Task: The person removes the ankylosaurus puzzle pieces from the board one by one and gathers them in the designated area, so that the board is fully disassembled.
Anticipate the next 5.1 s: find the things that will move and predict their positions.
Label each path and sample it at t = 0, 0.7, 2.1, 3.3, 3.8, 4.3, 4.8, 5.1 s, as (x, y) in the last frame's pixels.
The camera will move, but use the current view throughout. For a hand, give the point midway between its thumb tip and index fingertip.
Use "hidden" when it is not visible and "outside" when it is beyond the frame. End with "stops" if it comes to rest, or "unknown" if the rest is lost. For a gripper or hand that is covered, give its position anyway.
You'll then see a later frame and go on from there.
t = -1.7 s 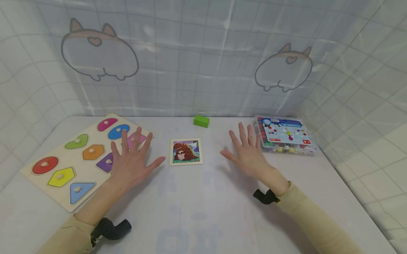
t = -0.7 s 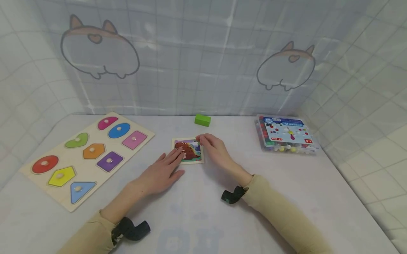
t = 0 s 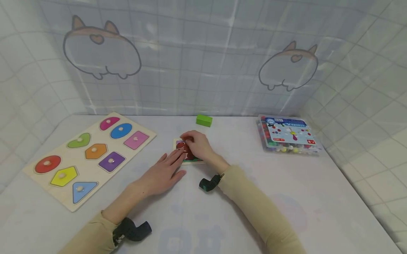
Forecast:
purple and red corner jigsaw piece: (181, 145) (180, 145) (181, 144) (182, 143) (182, 142) (183, 142) (184, 141) (190, 138)

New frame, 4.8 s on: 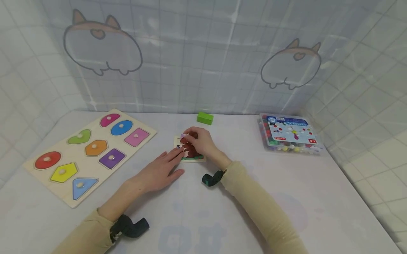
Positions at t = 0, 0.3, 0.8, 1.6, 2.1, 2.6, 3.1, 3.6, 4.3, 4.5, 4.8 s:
purple and red corner jigsaw piece: (185, 138) (191, 135) (209, 136) (215, 138) stops
right hand: (177, 136) (185, 133) (204, 132) (211, 134) (212, 136) stops

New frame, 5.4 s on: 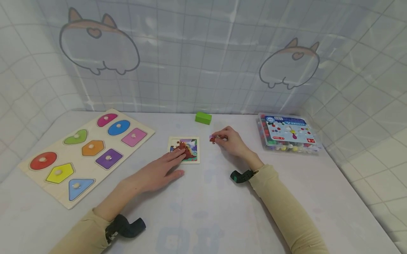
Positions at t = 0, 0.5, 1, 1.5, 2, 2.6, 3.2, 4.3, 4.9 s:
right hand: (208, 138) (209, 138) (204, 133) (180, 137) (179, 140) stops

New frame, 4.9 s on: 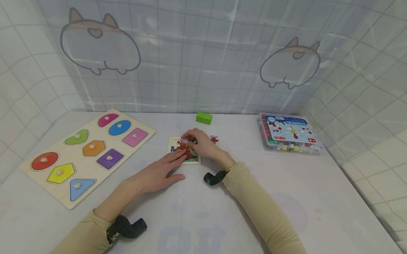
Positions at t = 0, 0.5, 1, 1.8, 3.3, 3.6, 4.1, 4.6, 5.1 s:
purple jigsaw piece with brown spikes: (184, 143) (184, 142) (185, 140) (210, 133) (224, 138) stops
right hand: (178, 141) (177, 141) (178, 139) (205, 129) (221, 135) stops

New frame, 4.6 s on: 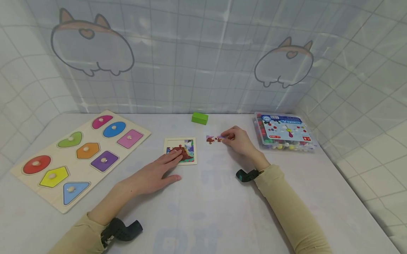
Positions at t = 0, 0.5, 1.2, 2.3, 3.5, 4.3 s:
right hand: (217, 138) (217, 138) (217, 138) (211, 130) (184, 133) (183, 141)

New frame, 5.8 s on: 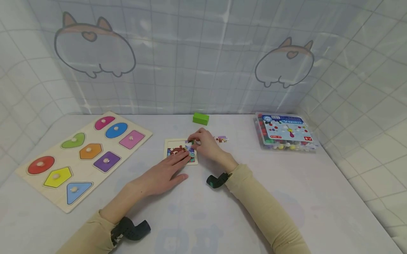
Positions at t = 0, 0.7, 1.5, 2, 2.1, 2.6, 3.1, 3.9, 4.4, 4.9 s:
lavender and green corner jigsaw piece: (189, 145) (189, 144) (190, 144) (190, 144) (190, 144) (189, 143) (188, 141) (222, 134) (229, 133) (235, 136)
right hand: (184, 143) (184, 143) (184, 143) (183, 143) (183, 143) (183, 142) (182, 138) (217, 130) (225, 130) (231, 133)

